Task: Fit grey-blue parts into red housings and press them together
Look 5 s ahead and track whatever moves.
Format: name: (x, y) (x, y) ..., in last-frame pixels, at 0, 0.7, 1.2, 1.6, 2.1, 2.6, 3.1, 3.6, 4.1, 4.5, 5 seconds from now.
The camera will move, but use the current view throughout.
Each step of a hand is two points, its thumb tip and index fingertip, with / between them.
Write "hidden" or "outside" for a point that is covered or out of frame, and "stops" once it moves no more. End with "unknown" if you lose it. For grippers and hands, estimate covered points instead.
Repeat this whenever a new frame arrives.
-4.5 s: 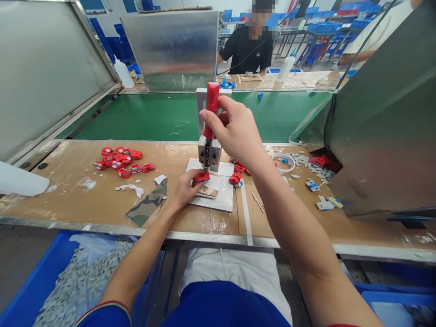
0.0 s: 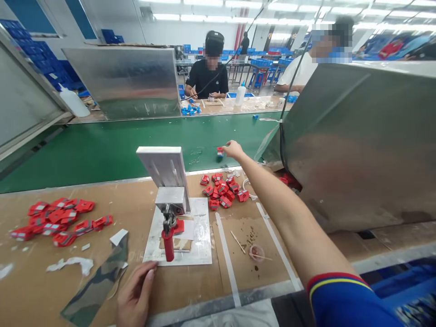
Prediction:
red housing with grey-blue insert: (221, 151) (248, 170) stops
red plastic housing: hidden hidden hidden (243, 194) (255, 273) (247, 300) (249, 301) (255, 312) (235, 276) stops
thin wooden glue stick: (262, 257) (262, 257) (262, 257) (262, 257) (262, 257) (262, 257) (262, 257) (262, 257) (263, 251) (269, 252) (250, 277)
left hand: (153, 270)/(156, 264) (157, 275)/(157, 271) (184, 285)/(186, 279) (185, 295)/(189, 290) (240, 316)/(236, 281) (251, 318)/(244, 281) outside/(252, 274) (255, 320)/(255, 294) (237, 285)/(239, 267) stops
right hand: (223, 148)/(223, 146) (296, 233)/(297, 230) (292, 227)/(292, 219) (243, 201)/(240, 193) (248, 279)/(243, 260) (255, 297)/(242, 276) (256, 285)/(238, 289) (261, 279)/(253, 285) (268, 252)/(264, 251) (280, 252)/(277, 254) (255, 274)/(254, 277)

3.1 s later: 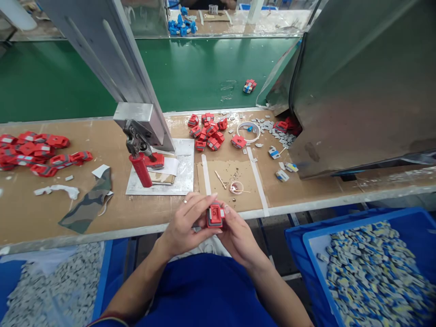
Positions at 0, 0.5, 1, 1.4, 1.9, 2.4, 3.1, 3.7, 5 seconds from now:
red plastic housing: (215, 216) (222, 225) (211, 204) (212, 206) (212, 206) (212, 205) (212, 206) (212, 207) (204, 209)
thin wooden glue stick: (240, 190) (240, 190) (240, 186) (246, 187) (223, 204) (221, 201) (223, 205) (221, 206) (242, 188)
left hand: (221, 234)/(220, 196) (221, 230)/(224, 214) (212, 210)/(216, 198) (213, 212)/(216, 198) (213, 212)/(217, 198) (212, 211)/(217, 198) (212, 211)/(216, 198) (210, 212)/(217, 198) (203, 214)/(204, 196)
right hand: (225, 205)/(209, 210) (232, 204)/(225, 210) (245, 187)/(241, 186) (257, 185)/(254, 189) (228, 202)/(226, 203) (226, 200)/(224, 201) (227, 204)/(225, 207) (226, 204)/(224, 206) (280, 178)/(284, 173)

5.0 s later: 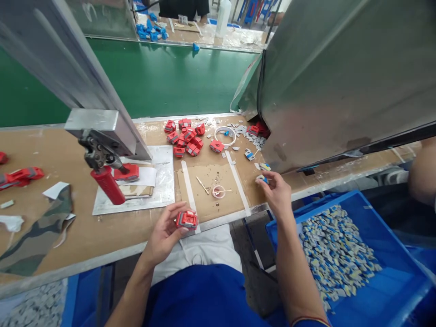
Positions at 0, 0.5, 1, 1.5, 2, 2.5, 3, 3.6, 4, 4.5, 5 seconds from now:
red press lever handle: (109, 186) (109, 186) (109, 186) (109, 186) (109, 186) (109, 186) (109, 186) (109, 186) (109, 186) (108, 189) outside
red plastic housing: (187, 220) (185, 223) (188, 222) (183, 220) (182, 228) (160, 246) (144, 233) (148, 243) (133, 253) (92, 243) hidden
grey-blue plastic part: (263, 180) (224, 227) (197, 217) (188, 220) (182, 217) (162, 233) (135, 256) (138, 268) (121, 284) (94, 257) hidden
left hand: (186, 226)/(186, 206) (183, 232)/(188, 212) (190, 232)/(191, 213) (190, 229)/(192, 214) (182, 236)/(183, 208) (154, 251)/(155, 235) (152, 250)/(152, 220) (150, 287)/(151, 237) (114, 277)/(148, 231) (98, 248)/(105, 225) unknown
right hand: (257, 179)/(260, 174) (224, 232)/(220, 218) (196, 223)/(199, 214) (189, 225)/(193, 224) (184, 234)/(184, 210) (160, 241)/(158, 223) (142, 265)/(135, 226) (147, 273)/(146, 241) (137, 274)/(135, 243) (105, 228)/(93, 207) unknown

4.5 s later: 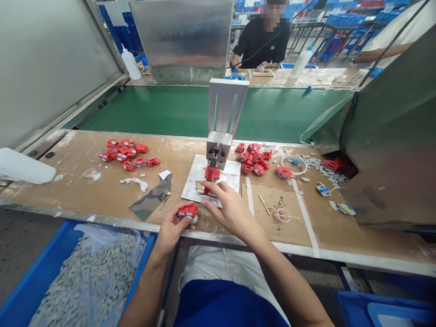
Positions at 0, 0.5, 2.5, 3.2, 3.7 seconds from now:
red press lever handle: (209, 179) (210, 167) (204, 183) (207, 178) (206, 179)
red plastic housing: (187, 212) hidden (208, 173) stops
right hand: (205, 203)/(201, 187) (208, 167)/(193, 156) (194, 214)/(185, 186) (190, 199)/(184, 189) (191, 199)/(184, 196)

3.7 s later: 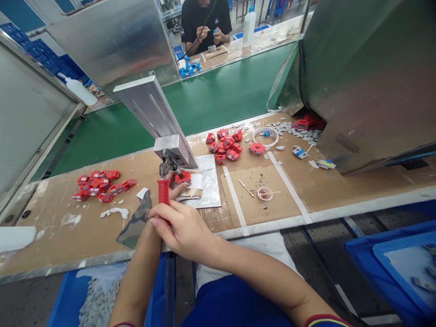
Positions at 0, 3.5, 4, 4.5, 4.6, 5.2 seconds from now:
red press lever handle: (163, 193) (174, 186) stops
red plastic housing: (257, 149) (257, 149) (256, 147) (270, 199) (263, 207) (246, 216)
left hand: (189, 182)/(182, 174) (167, 133)/(159, 144) (200, 245)/(204, 231) (262, 227)/(253, 193) (270, 232)/(259, 194) (252, 226)/(251, 210)
right hand: (152, 221)/(147, 218) (228, 222)/(220, 225) (256, 150)/(254, 144) (278, 206)/(265, 188) (272, 214)/(261, 198) (287, 203)/(288, 192)

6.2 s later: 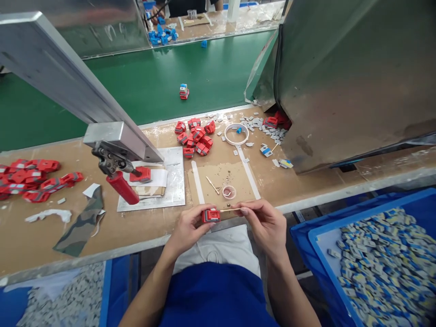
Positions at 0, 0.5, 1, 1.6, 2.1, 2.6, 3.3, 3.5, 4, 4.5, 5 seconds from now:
red plastic housing: (211, 215) (210, 216) (210, 216) (211, 216) (211, 217) (209, 217) (201, 223) (199, 221) (194, 225) stops
grey-blue plastic part: (266, 151) (266, 151) (266, 151) (266, 151) (266, 151) (266, 151) (267, 147) (270, 171) (211, 221) (206, 222) (207, 221)
thin wooden glue stick: (230, 210) (219, 213) (218, 211) (223, 218) (218, 216) (232, 191) (234, 194) stops
left hand: (213, 224)/(215, 209) (214, 224)/(215, 209) (214, 224)/(216, 209) (213, 224)/(216, 210) (213, 224)/(216, 210) (212, 223)/(214, 211) (202, 228)/(205, 210) (197, 225)/(202, 203) (193, 229)/(201, 213) (198, 230)/(205, 213) (197, 227)/(199, 203)
right hand: (240, 208)/(238, 209) (226, 212)/(223, 214) (225, 210)/(222, 212) (231, 215)/(230, 219) (225, 214)/(223, 218) (237, 192)/(235, 190) (263, 148)/(261, 141) (277, 168)/(269, 157) (209, 228)/(209, 214) (207, 228)/(205, 222) (208, 227)/(205, 221)

